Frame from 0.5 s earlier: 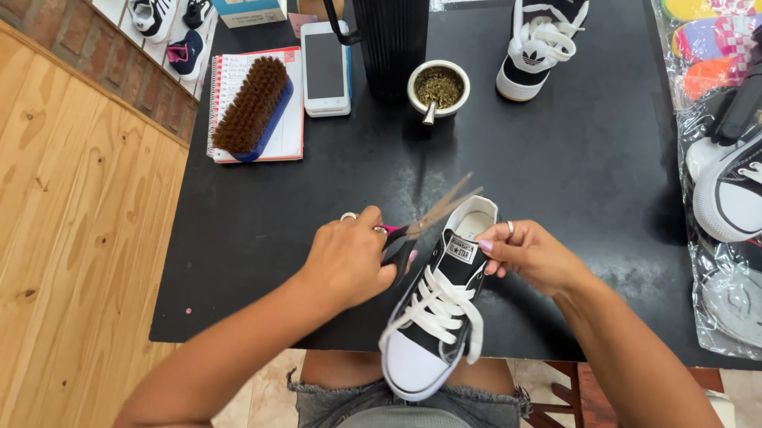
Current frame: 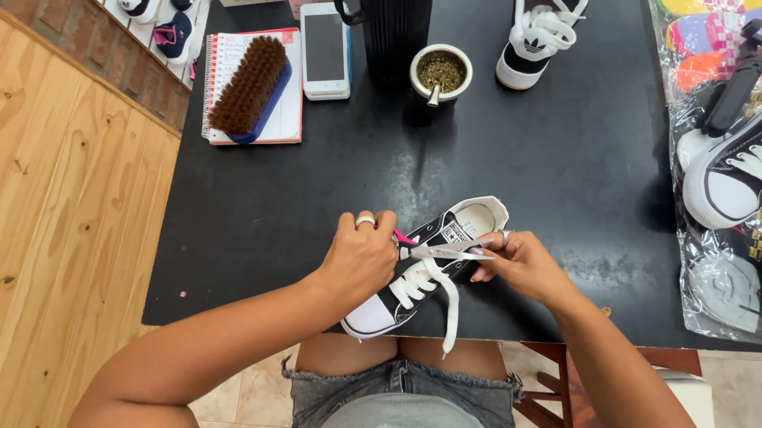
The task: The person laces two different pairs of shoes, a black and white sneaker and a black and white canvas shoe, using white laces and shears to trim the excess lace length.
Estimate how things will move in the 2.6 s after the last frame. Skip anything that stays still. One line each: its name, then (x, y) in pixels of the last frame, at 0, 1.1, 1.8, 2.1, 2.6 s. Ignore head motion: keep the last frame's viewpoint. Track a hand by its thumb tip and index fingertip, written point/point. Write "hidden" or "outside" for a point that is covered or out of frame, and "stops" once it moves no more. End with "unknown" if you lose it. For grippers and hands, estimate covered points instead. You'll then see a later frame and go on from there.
black and white canvas shoe: (423, 271) (421, 279) (475, 268) stops
pink and black handled scissors: (423, 251) (423, 246) (296, 212) (301, 220) (300, 226)
left hand: (383, 246)/(376, 247) (385, 243)/(377, 249) (281, 236)/(264, 221) (282, 245)/(267, 229) (288, 254)/(264, 237)
right hand: (475, 255)/(466, 251) (466, 258)/(460, 255) (498, 224)/(485, 211) (472, 219)/(469, 213) (505, 187)/(504, 193)

